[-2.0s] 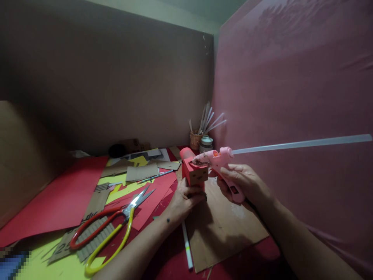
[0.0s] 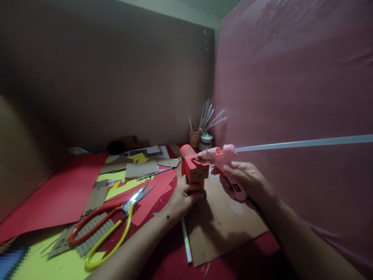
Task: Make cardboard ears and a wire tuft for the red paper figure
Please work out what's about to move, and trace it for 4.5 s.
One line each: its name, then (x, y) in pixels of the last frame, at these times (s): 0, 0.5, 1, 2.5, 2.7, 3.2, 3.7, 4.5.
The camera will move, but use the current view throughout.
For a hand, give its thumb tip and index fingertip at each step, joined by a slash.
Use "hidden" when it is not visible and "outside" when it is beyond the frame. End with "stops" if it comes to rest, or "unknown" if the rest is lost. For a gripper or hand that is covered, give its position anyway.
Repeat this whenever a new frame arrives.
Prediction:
pink hot glue gun: (224, 163) (227, 163) (238, 162) (228, 191) stops
pointed cardboard ear: hidden hidden hidden (150, 182) (147, 180) (146, 178) (175, 149) (181, 151)
pointed cardboard ear: (156, 214) (156, 214) (156, 214) (156, 221) (153, 226) (165, 230) (200, 150) (194, 151)
left hand: (204, 194)/(206, 192) (203, 193)/(205, 192) (203, 193)/(205, 191) (155, 182)/(152, 187) (153, 181)/(148, 184) (150, 179)/(146, 184) (176, 148)/(172, 149) (182, 150)/(179, 151)
right hand: (220, 165)/(221, 179) (225, 166)/(222, 179) (235, 165)/(227, 172) (165, 224)/(161, 219) (163, 225)/(159, 218) (173, 226)/(170, 227) (201, 148)/(200, 151) (195, 149)/(193, 150)

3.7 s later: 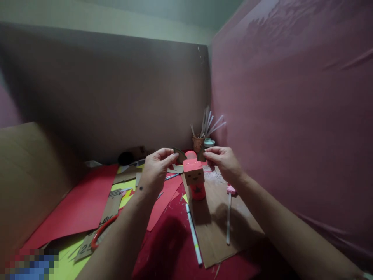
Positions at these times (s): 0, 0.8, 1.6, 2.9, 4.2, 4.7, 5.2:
pointed cardboard ear: (180, 156) (185, 157) (185, 157) (186, 159) stops
pointed cardboard ear: (202, 155) (197, 157) stops
left hand: (180, 154)/(177, 156) (185, 156)/(183, 158) (186, 156)/(185, 158) (185, 157)/(185, 158) (188, 161)/(188, 163) stops
right hand: (203, 152)/(203, 156) (197, 154)/(195, 156) (197, 158)/(194, 157) (196, 159)/(197, 161) stops

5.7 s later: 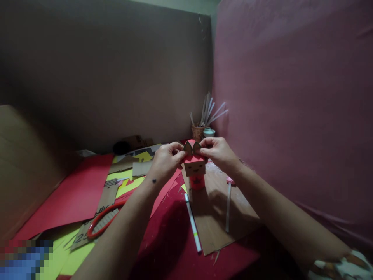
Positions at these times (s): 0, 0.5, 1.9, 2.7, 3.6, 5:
left hand: (187, 154)/(188, 156) (189, 148)/(189, 152) (188, 147)/(187, 151) (189, 151)/(188, 155) (189, 141)/(187, 136) (189, 142)/(186, 144)
right hand: (196, 151)/(199, 152) (196, 151)/(199, 149) (198, 148)/(201, 147) (198, 150)/(200, 150) (195, 143)/(195, 149) (194, 145)/(194, 152)

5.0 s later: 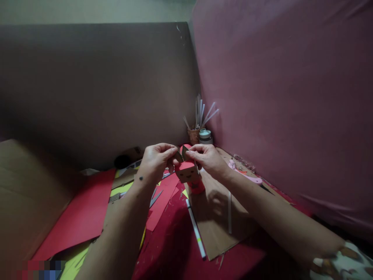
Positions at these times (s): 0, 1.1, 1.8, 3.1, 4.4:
left hand: (180, 150)/(179, 151) (181, 156)/(180, 151) (169, 154)/(165, 154) (184, 157)/(180, 159) (181, 155)/(179, 157)
right hand: (185, 152)/(187, 158) (184, 154)/(188, 157) (188, 156)/(192, 150) (184, 166)/(185, 155) (185, 156)/(188, 155)

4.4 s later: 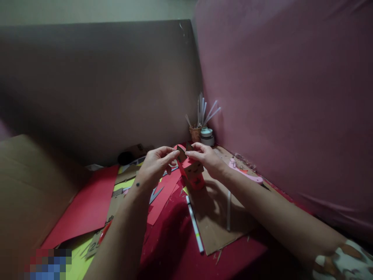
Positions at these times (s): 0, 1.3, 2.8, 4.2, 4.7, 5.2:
left hand: (181, 152)/(180, 154) (181, 149)/(178, 161) (180, 148)/(179, 163) (180, 132)/(180, 138) (178, 173)/(177, 164) (190, 182)/(186, 171)
right hand: (185, 153)/(188, 153) (187, 155)/(190, 154) (187, 152)/(190, 155) (190, 155)/(190, 155) (195, 151)/(194, 149) (199, 177)/(186, 166)

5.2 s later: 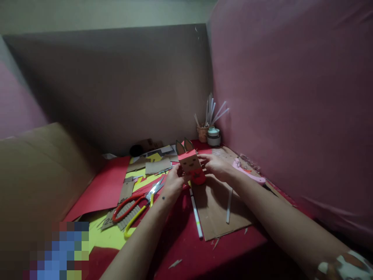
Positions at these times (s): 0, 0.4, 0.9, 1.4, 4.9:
red paper animal figure: (191, 165) (189, 161) (188, 156) (188, 155) (200, 159)
pointed cardboard ear: (180, 148) (179, 141) (185, 136) (195, 134) hidden
pointed cardboard ear: (188, 145) (187, 139) (192, 134) (195, 128) hidden
black yarn ball: (136, 150) (136, 150) (136, 150) (136, 150) (136, 141)
left hand: (194, 175)/(191, 165) (192, 170)/(184, 160) (171, 165)/(166, 158) (173, 166)/(173, 155) (141, 139)/(137, 135)
right hand: (203, 171)/(192, 160) (191, 179)/(187, 157) (195, 172)/(193, 151) (204, 168)/(195, 152) unknown

